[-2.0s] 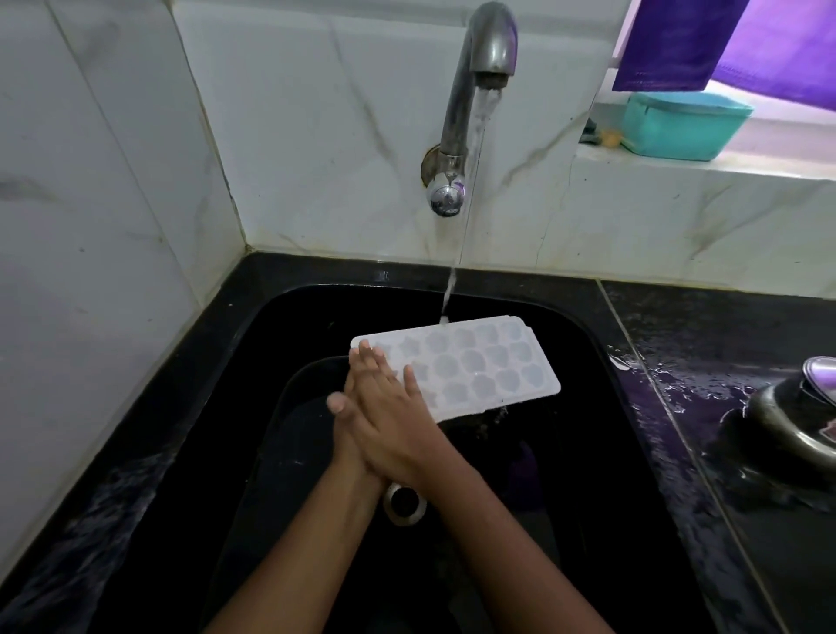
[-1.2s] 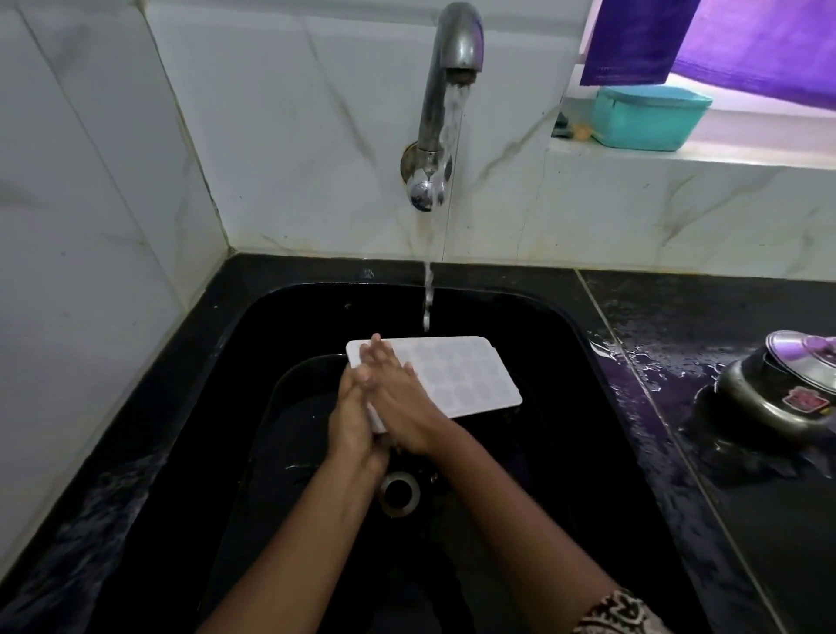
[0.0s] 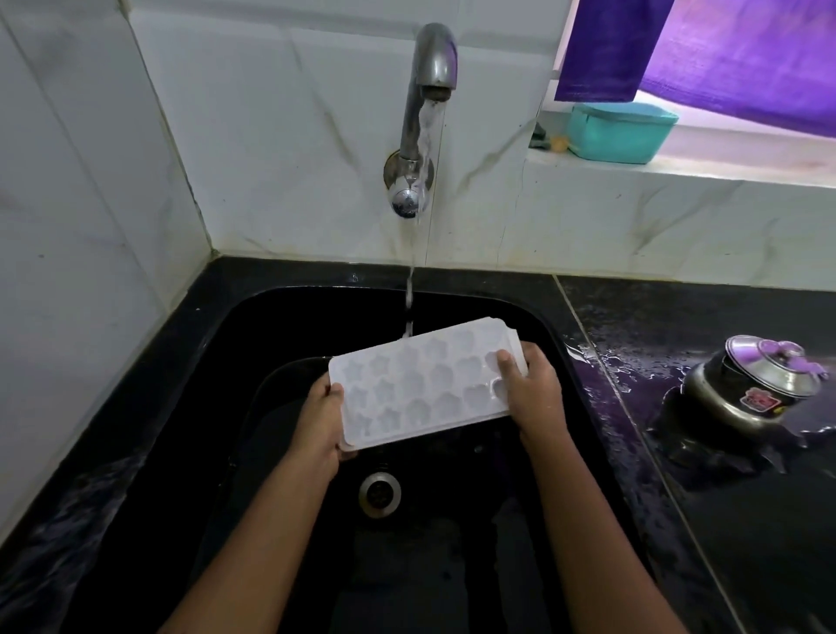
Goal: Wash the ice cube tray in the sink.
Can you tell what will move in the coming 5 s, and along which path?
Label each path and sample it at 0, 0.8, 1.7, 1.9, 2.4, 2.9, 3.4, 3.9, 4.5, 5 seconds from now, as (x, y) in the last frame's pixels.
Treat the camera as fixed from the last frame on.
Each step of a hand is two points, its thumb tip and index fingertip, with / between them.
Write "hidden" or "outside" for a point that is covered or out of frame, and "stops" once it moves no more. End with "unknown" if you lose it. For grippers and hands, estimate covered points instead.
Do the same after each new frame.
white ice cube tray: (426, 383) (465, 358) (314, 339) (350, 337) (445, 336) (330, 328) (398, 386) (451, 365) (326, 351) (435, 353)
left hand: (335, 380)/(347, 369) (396, 404)/(387, 380) (240, 356)/(191, 326) (279, 362)/(253, 335) (377, 397)/(367, 357) (242, 352)/(230, 327) (306, 385)/(315, 367) (371, 403)/(364, 372) (236, 343)/(223, 310) (358, 376)/(344, 346)
right hand: (499, 349)/(498, 349) (544, 354)/(549, 316) (403, 396)/(408, 355) (434, 379)/(447, 344) (527, 365)/(538, 327) (414, 383)/(424, 342) (496, 353)/(480, 356) (517, 346)/(539, 302) (419, 393)/(425, 346) (533, 356)/(517, 329)

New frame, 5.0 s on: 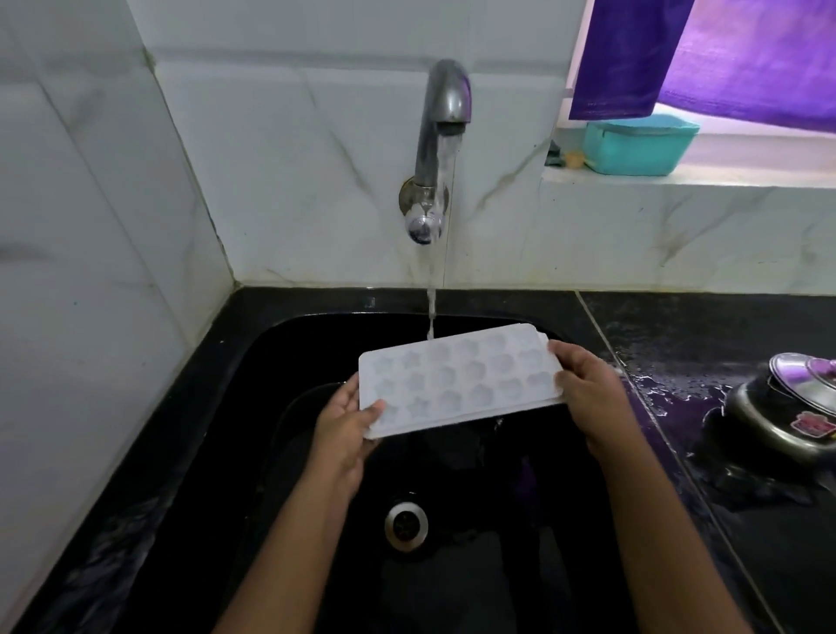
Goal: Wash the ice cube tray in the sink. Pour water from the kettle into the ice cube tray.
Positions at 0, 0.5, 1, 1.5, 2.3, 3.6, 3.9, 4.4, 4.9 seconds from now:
white ice cube tray: (457, 379) (385, 368) (401, 390) (427, 379) (405, 331) (538, 397) (749, 465) outside outside
left hand: (380, 405)/(365, 373) (309, 394)/(294, 368) (319, 395)/(311, 359) (315, 362)/(335, 370) (316, 320)/(260, 277) (415, 357)/(409, 342) (767, 459)/(656, 409) outside/(744, 500) outside/(761, 505)
right hand: (559, 380)/(541, 352) (413, 204)/(412, 224) (491, 392)/(487, 370) (528, 385)/(535, 376) (511, 331)/(544, 322) (768, 406)/(724, 406) outside outside outside

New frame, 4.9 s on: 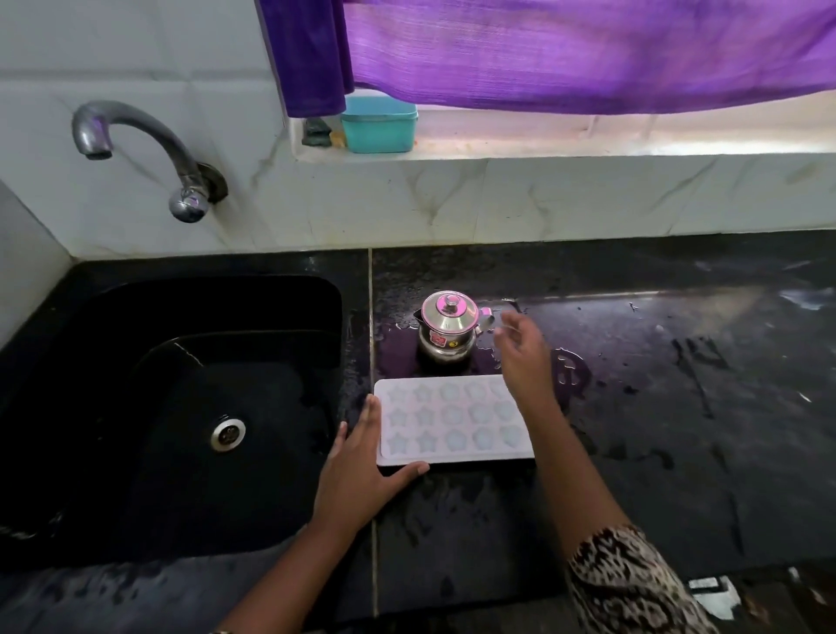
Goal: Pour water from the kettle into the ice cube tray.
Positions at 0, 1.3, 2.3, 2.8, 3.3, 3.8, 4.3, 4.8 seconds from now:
small steel kettle with lid: (448, 325) (474, 355) (451, 364) (448, 363) (447, 362) (451, 362) (460, 352) (484, 355)
right hand: (498, 329)/(499, 316) (500, 326)/(512, 342) (468, 333)/(479, 344) (460, 327)/(479, 337) (455, 323)/(470, 332) (462, 326)/(477, 334) (481, 320)/(489, 333) (508, 324)/(515, 339)

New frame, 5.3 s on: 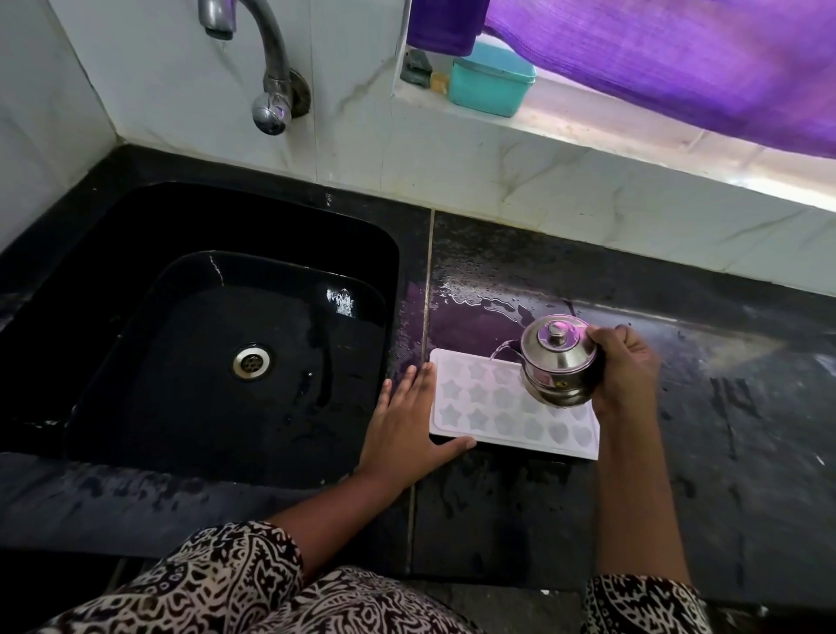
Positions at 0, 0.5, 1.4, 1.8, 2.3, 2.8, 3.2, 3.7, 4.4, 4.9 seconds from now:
small steel kettle with lid: (559, 359) (556, 359) (568, 348) (585, 361) (584, 369) (585, 370) (585, 368) (586, 366) (586, 367) (613, 366)
right hand: (589, 330)/(607, 346) (584, 329)/(599, 342) (603, 325)/(614, 335) (620, 338)/(639, 354) (612, 339)/(630, 355) (613, 338)/(632, 351) (615, 337)/(631, 352) (613, 335)/(632, 350) (614, 336)/(635, 353) (647, 341)/(666, 358)

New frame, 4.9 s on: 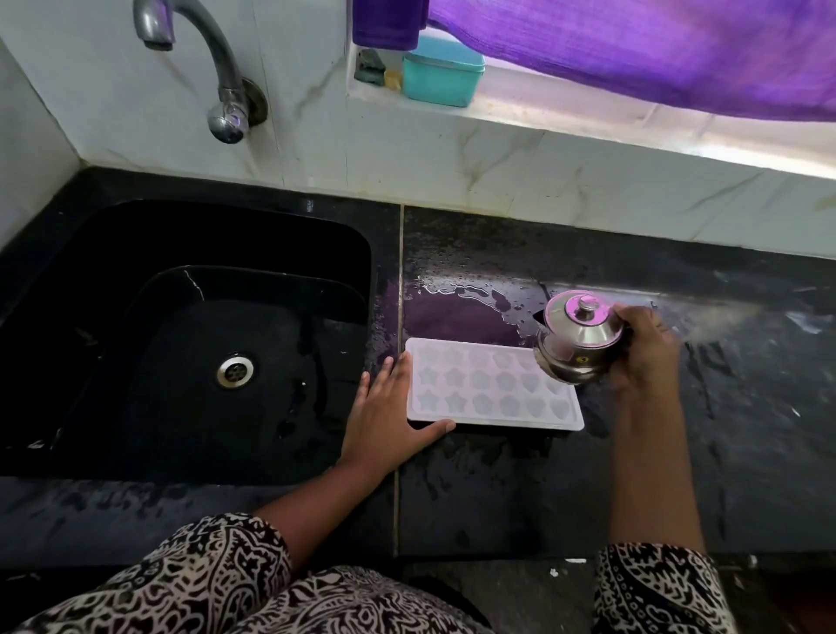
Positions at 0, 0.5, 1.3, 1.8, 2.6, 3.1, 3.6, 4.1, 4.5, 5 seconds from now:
small steel kettle with lid: (579, 336) (586, 344) (583, 341) (584, 337) (583, 335) (599, 328) (608, 341) stops
right hand: (609, 309)/(625, 322) (610, 312)/(632, 328) (600, 307)/(625, 318) (601, 304)/(624, 314) (600, 300)/(623, 310) (625, 300)/(643, 308) (626, 310)/(647, 321) stops

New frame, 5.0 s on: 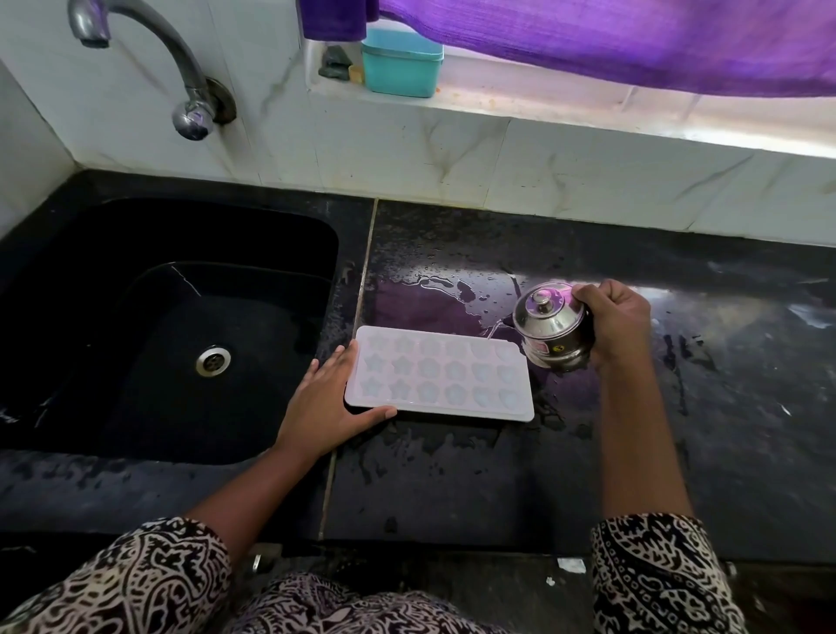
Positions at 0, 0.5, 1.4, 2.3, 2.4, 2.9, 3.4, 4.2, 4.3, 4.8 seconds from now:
small steel kettle with lid: (553, 324) (554, 323) (579, 339) (578, 339) (577, 340) (576, 340) (579, 337) (471, 322) (457, 322) (437, 323)
right hand: (574, 291)/(591, 301) (576, 291)/(592, 299) (598, 304)/(618, 316) (597, 306)/(615, 317) (596, 306)/(617, 317) (597, 307)/(614, 319) (601, 304)/(620, 320) (492, 283)/(512, 296) (476, 283)/(497, 296) (454, 283)/(475, 295)

